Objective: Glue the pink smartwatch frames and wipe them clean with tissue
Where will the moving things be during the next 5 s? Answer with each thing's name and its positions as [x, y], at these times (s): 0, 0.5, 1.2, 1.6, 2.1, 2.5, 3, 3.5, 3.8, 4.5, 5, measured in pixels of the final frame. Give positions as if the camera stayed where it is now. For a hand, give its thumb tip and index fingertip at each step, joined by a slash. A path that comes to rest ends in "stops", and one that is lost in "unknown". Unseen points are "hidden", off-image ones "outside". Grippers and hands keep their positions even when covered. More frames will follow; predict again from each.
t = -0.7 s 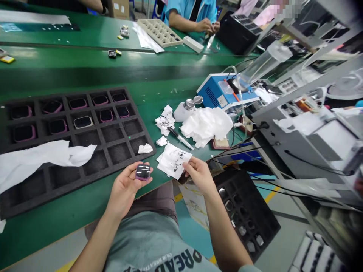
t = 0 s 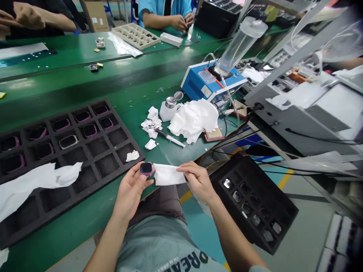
pink smartwatch frame with black screen: [146, 168] [146, 183] [143, 186] [141, 190] [136, 185] [131, 182] [135, 188] [133, 187] [134, 186] [134, 184] [140, 174]
white tissue with black glue stains: [169, 175] [169, 165] [142, 175] [139, 177] [134, 184] [143, 184] [155, 168] [133, 175] [138, 177] [159, 173] [160, 174]
left hand: [147, 172]/[145, 163] [150, 193]/[143, 173] [148, 198]/[141, 173] [147, 196]/[142, 174] [144, 194]/[139, 182] [131, 187]/[135, 177] [132, 199]/[135, 176] [131, 196]/[136, 176] [135, 194]/[133, 178] [139, 193]/[128, 178] [140, 180]/[139, 167]
right hand: [185, 171]/[176, 172] [177, 166]/[177, 165] [148, 184]/[139, 178] [150, 186]/[143, 188] [150, 183]/[148, 187] [156, 184]/[155, 187] [167, 162]/[164, 162] [150, 176]/[144, 177] [152, 177]/[148, 181] [167, 159]/[165, 160] [165, 165]/[158, 159]

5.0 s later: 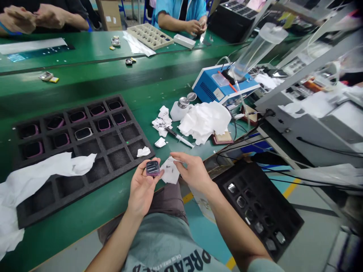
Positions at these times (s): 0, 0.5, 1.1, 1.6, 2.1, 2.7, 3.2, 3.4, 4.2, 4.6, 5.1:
pink smartwatch frame with black screen: [153, 168] [141, 173] [146, 188] [149, 172] [149, 174] [148, 176] [151, 172] [154, 178] [156, 178] [154, 178] [155, 181]
white tissue with black glue stains: [170, 171] [165, 178] [167, 176] [165, 171] [187, 97] [182, 101] [154, 177] [158, 164] [160, 175] [155, 187] [157, 170]
left hand: [153, 174]/[151, 162] [142, 179]/[138, 167] [145, 206]/[144, 176] [144, 179]/[149, 164] [150, 181]/[145, 165] [150, 186]/[141, 165] [159, 186]/[153, 167] [160, 187]/[153, 167] [160, 190]/[154, 168] stops
right hand: [175, 162]/[168, 155] [171, 176]/[172, 167] [175, 177]/[175, 176] [165, 177]/[162, 172] [188, 95]/[187, 101] [184, 100]/[183, 99] [157, 171]/[151, 176] [162, 163]/[154, 167] [163, 169]/[156, 175] [164, 174]/[155, 181] [165, 167]/[157, 172]

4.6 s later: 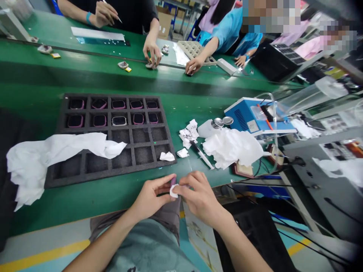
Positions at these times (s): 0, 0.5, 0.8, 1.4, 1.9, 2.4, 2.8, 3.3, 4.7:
white tissue with black glue stains: [174, 191] [179, 175] [178, 176] [184, 172] [181, 173] [178, 178] [180, 175] [183, 176] [203, 162]
right hand: [185, 181]/[176, 185] [187, 175]/[178, 177] [186, 176]/[176, 179] [191, 170]/[183, 171] [188, 173]/[180, 174] [186, 174]/[178, 175] [190, 175]/[181, 174] [192, 175]/[183, 175] [211, 161]/[203, 159]

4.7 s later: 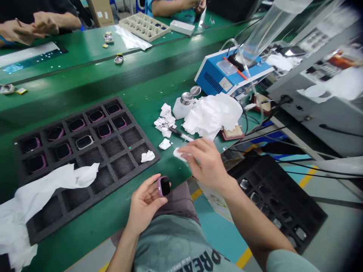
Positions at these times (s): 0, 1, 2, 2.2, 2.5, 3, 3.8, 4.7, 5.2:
pink smartwatch frame with black screen: [164, 186] [163, 185] [165, 186] [165, 186] [166, 186] [165, 188] [165, 185] [164, 188] [155, 187]
white tissue with black glue stains: [179, 154] [160, 175] [168, 174] [167, 178] [170, 174] [171, 176] [163, 192] [168, 181] [160, 187]
left hand: [167, 196]/[161, 175] [166, 192]/[158, 176] [162, 193]/[163, 181] [162, 193]/[164, 181] [161, 194]/[165, 183] [162, 195]/[165, 185] [162, 196]/[164, 182] [163, 195]/[162, 186] [159, 198]/[153, 177]
right hand: [186, 150]/[178, 151] [163, 171]/[157, 176] [175, 171]/[168, 177] [176, 172]/[166, 178] [179, 170]/[171, 174] [181, 172]/[172, 177] [172, 188]/[162, 195] [175, 178]/[167, 182] [162, 182]/[157, 185]

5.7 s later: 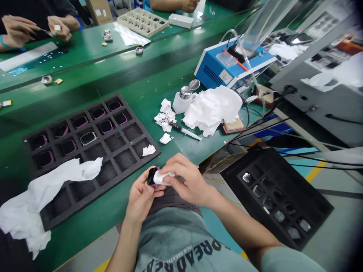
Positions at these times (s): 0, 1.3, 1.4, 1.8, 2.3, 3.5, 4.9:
white tissue with black glue stains: [162, 178] [165, 175] [158, 182] [171, 173] [169, 177] [173, 175] [171, 181]
left hand: [155, 185]/[155, 168] [161, 185]/[150, 174] [162, 185]/[150, 173] [161, 183]/[151, 174] [161, 184]/[150, 175] [166, 189]/[151, 178] [170, 188]/[159, 176]
right hand: [164, 175]/[158, 174] [165, 174]/[164, 174] [159, 180]/[158, 182] [169, 171]/[169, 174] [168, 173]/[169, 176] [171, 178]/[170, 166] [171, 183]/[170, 183]

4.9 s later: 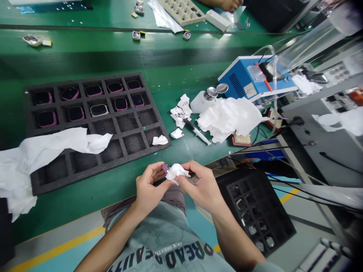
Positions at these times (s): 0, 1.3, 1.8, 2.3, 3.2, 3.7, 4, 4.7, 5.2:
pink smartwatch frame with black screen: [166, 168] [159, 165] [158, 162] [159, 167] [155, 165] [156, 165] [155, 165] [155, 164] [151, 163]
white tissue with black glue stains: [178, 173] [213, 86] [168, 163] [168, 161] [169, 165] [173, 165] [165, 167] [179, 159] [177, 159]
left hand: [174, 180]/[165, 166] [165, 170]/[153, 159] [169, 173]/[157, 161] [169, 176]/[156, 162] [163, 171]/[151, 160] [163, 171]/[153, 161] [164, 173]/[153, 160] [157, 168]/[151, 159] [144, 169]/[151, 157]
right hand: [177, 175]/[176, 176] [212, 88]/[214, 89] [168, 167]/[168, 164] [169, 164]/[169, 163] [169, 167]/[169, 168] [173, 167]/[172, 167] [168, 169]/[165, 169] [179, 163]/[178, 162] [175, 163]/[174, 161]

